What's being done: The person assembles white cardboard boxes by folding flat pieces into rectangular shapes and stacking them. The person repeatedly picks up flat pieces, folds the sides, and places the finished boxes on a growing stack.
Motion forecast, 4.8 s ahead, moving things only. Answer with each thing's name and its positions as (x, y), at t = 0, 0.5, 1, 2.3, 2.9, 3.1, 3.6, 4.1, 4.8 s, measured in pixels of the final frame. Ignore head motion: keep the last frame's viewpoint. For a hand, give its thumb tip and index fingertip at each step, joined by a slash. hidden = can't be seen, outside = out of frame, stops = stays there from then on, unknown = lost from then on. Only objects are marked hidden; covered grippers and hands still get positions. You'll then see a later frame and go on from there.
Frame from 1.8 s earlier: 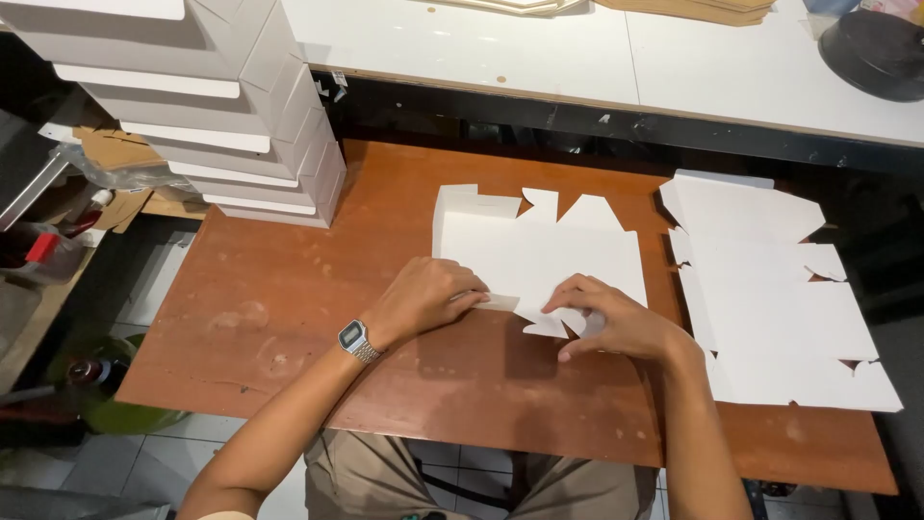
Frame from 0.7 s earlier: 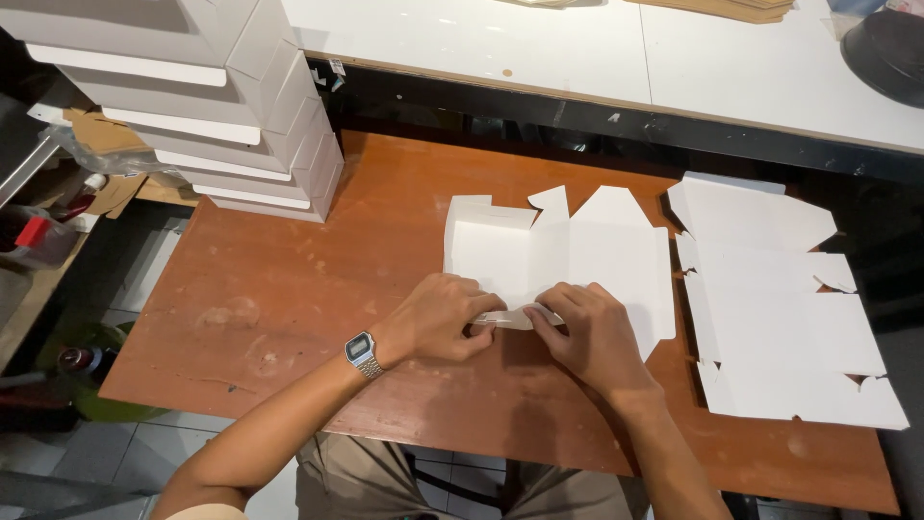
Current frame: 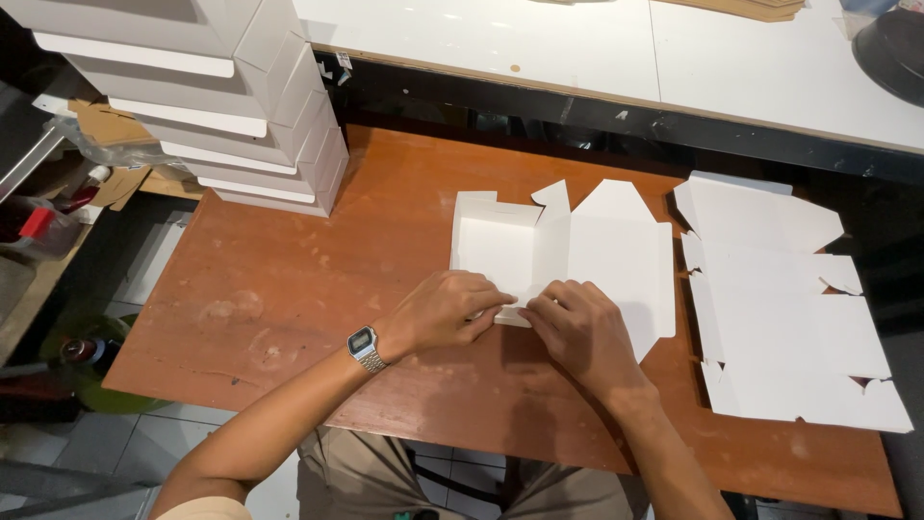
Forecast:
white cardboard box: (557, 261) (561, 265) (559, 268) (545, 348) (540, 362) (545, 372) (534, 372) (539, 379) (542, 346)
left hand: (494, 310)/(505, 308) (497, 321)/(514, 307) (499, 326)/(510, 312) (486, 283)/(499, 257) (491, 290)/(495, 287) (499, 292)/(497, 289) (505, 297)/(503, 293) (504, 289)/(514, 273) (506, 280)/(521, 268)
right hand: (526, 309)/(537, 318) (524, 321)/(539, 332) (519, 323)/(533, 332) (592, 239)/(592, 245) (544, 275)/(543, 271) (545, 283)/(542, 286) (557, 271)/(546, 287) (587, 255)/(563, 273) (633, 226)/(587, 242)

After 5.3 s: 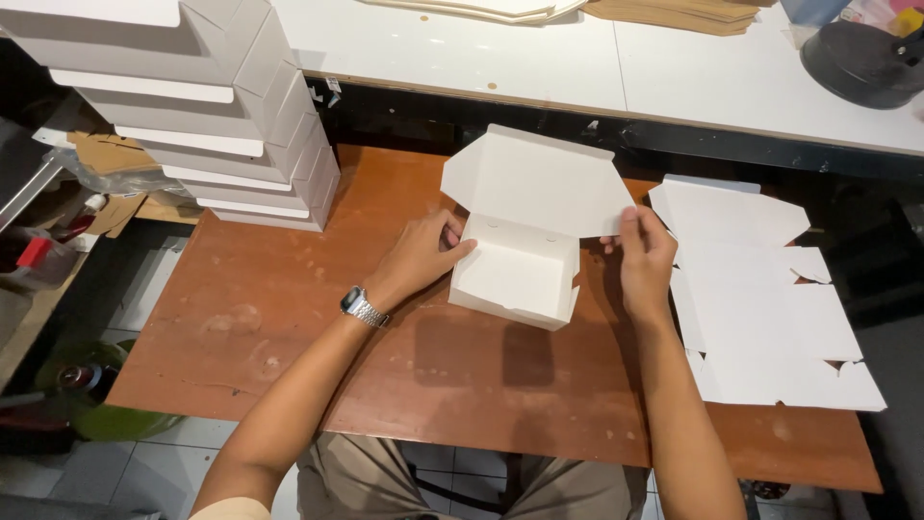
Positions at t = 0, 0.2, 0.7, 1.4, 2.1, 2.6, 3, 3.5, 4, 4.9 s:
white cardboard box: (527, 231) (516, 240) (515, 250) (518, 243) (515, 249) (518, 247) (518, 249) (515, 246) (521, 256) (520, 285)
left hand: (468, 247)/(457, 239) (463, 208)/(421, 147) (458, 215)/(464, 182) (469, 237)/(465, 202) (450, 292)/(467, 215) (462, 300)/(462, 228) (483, 305)/(464, 230) (467, 226)/(476, 209) (473, 236)/(488, 226) (493, 282)/(489, 239)
right hand: (630, 210)/(607, 224) (599, 219)/(593, 228) (592, 233)/(588, 198) (580, 241)/(579, 227) (572, 301)/(565, 240) (562, 319)/(560, 246) (560, 311)/(568, 250) (562, 257)/(567, 213) (577, 241)/(556, 222) (543, 297)/(553, 255)

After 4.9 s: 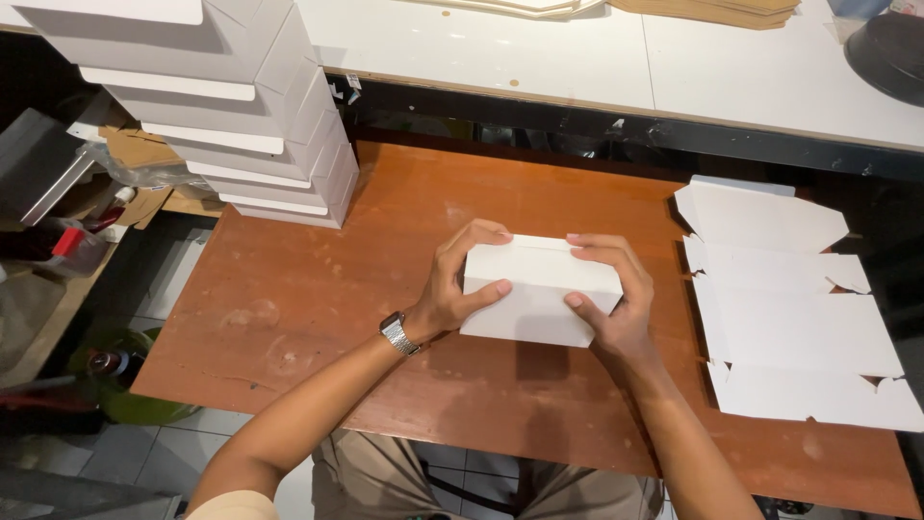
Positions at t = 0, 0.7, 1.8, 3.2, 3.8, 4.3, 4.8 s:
white cardboard box: (537, 289) (541, 289) (517, 243) (516, 234) (497, 140) outside outside
left hand: (509, 284)/(506, 240) (527, 326)/(531, 281) (476, 239)/(492, 206) (493, 264)/(469, 178) (438, 212)/(379, 94) outside outside
right hand: (561, 302)/(573, 258) (564, 264)/(560, 263) (565, 261)/(564, 236) (536, 301)/(583, 214) (642, 258)/(638, 204) (587, 254)/(585, 220) (566, 263)/(569, 229)

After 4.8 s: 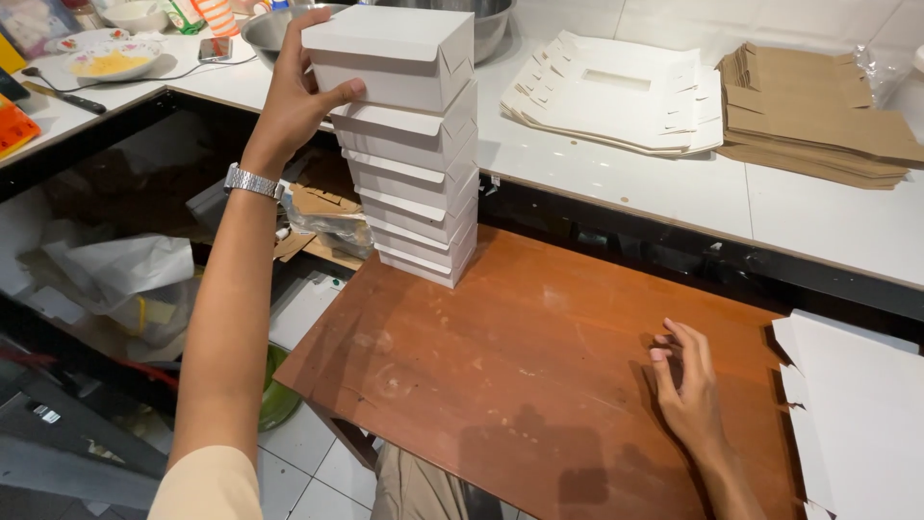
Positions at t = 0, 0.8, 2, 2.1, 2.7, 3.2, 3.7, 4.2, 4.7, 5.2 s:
white cardboard box: (393, 58) (394, 69) (420, 99) stops
white die-cut cardboard box blank: (863, 426) (863, 426) (863, 426) (863, 426) outside (853, 380) (642, 380) (652, 354) (635, 370) (631, 389)
left hand: (361, 79)/(331, 18) (362, 89)/(335, 18) (576, 391)/(575, 385) (603, 398)/(596, 393) (604, 378)/(598, 375) (581, 345)/(592, 345) (562, 285)/(589, 323) (589, 327)/(593, 331) (589, 314)/(591, 294) (569, 290)/(573, 277)
right hand: (658, 353)/(663, 324) (650, 354)/(659, 323) (687, 360)/(691, 369) (759, 366)/(769, 367) (793, 447)/(830, 431) (812, 425)/(793, 412) (722, 445)/(696, 444) (669, 394)/(670, 367) (681, 363)/(674, 363) (715, 353)/(741, 312)

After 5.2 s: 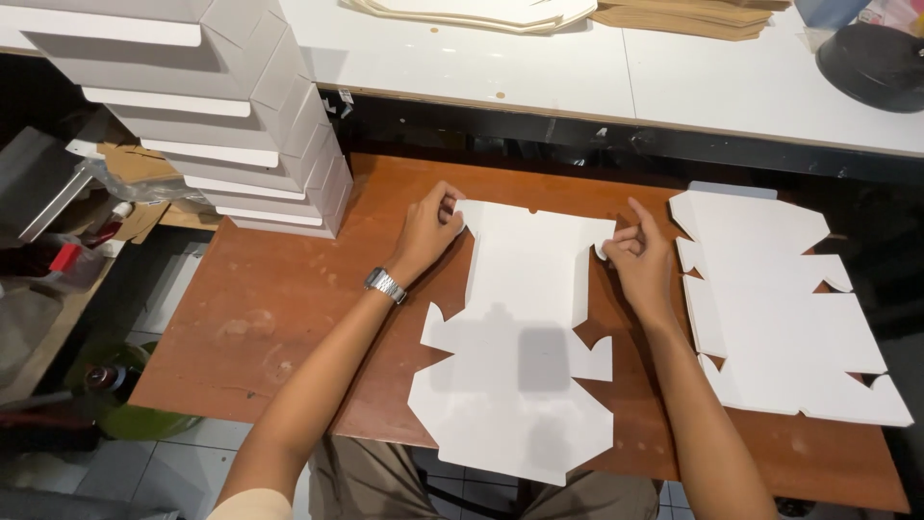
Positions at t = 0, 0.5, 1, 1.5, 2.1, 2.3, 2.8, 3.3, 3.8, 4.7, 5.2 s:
white die-cut cardboard box blank: (520, 339) (500, 349) (471, 316) (473, 307) (472, 310) (472, 309) (470, 311) (461, 311) (482, 347) (483, 355) (487, 358)
left hand: (461, 217)/(462, 201) (484, 265)/(493, 223) (545, 253)/(555, 231) (548, 329)/(559, 321) (554, 338)/(565, 326) (553, 337)/(564, 326) (553, 338)/(568, 328) (561, 348)/(567, 330) (554, 321)/(558, 311) (531, 292)/(538, 289) (525, 308)/(527, 304)
right hand: (612, 249)/(631, 203) (574, 275)/(577, 262) (570, 309)/(585, 313) (583, 305)/(593, 311) (598, 319)/(594, 316) (602, 317)/(601, 317) (590, 319)/(596, 319) (569, 328)/(564, 327) (579, 268)/(594, 230) (571, 277)/(559, 269) (578, 272)/(573, 272)

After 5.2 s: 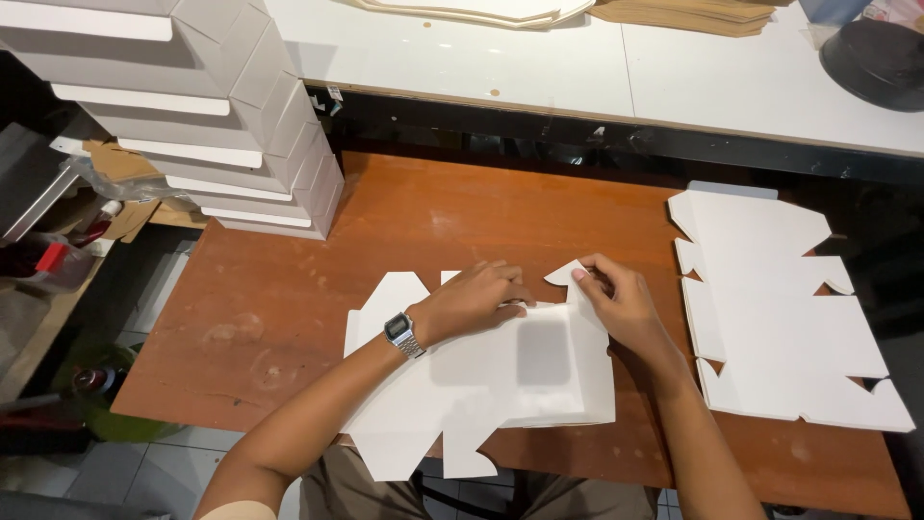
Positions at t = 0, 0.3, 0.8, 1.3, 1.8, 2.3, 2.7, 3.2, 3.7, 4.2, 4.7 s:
white die-cut cardboard box blank: (479, 367) (483, 366) (485, 368) (484, 371) (482, 369) (482, 368) (526, 335) (542, 320) (542, 299) (534, 292) (537, 290)
left hand: (520, 314)/(523, 309) (529, 306)/(519, 309) (532, 297)/(521, 301) (535, 302)/(527, 305) (537, 299)/(535, 298) (535, 292)/(548, 277) (468, 249)/(483, 241) (441, 335)/(434, 319) (499, 348)/(502, 334) (500, 357)/(507, 342) (484, 337)/(490, 334)
right hand: (575, 277)/(570, 276) (574, 276)/(565, 276) (579, 270)/(571, 272) (560, 288)/(557, 280) (564, 280)/(560, 279) (578, 265)/(560, 265) (662, 236)/(633, 241) (623, 255)/(604, 263) (563, 410)/(550, 359) (557, 344)/(552, 348) (552, 344)/(554, 344)

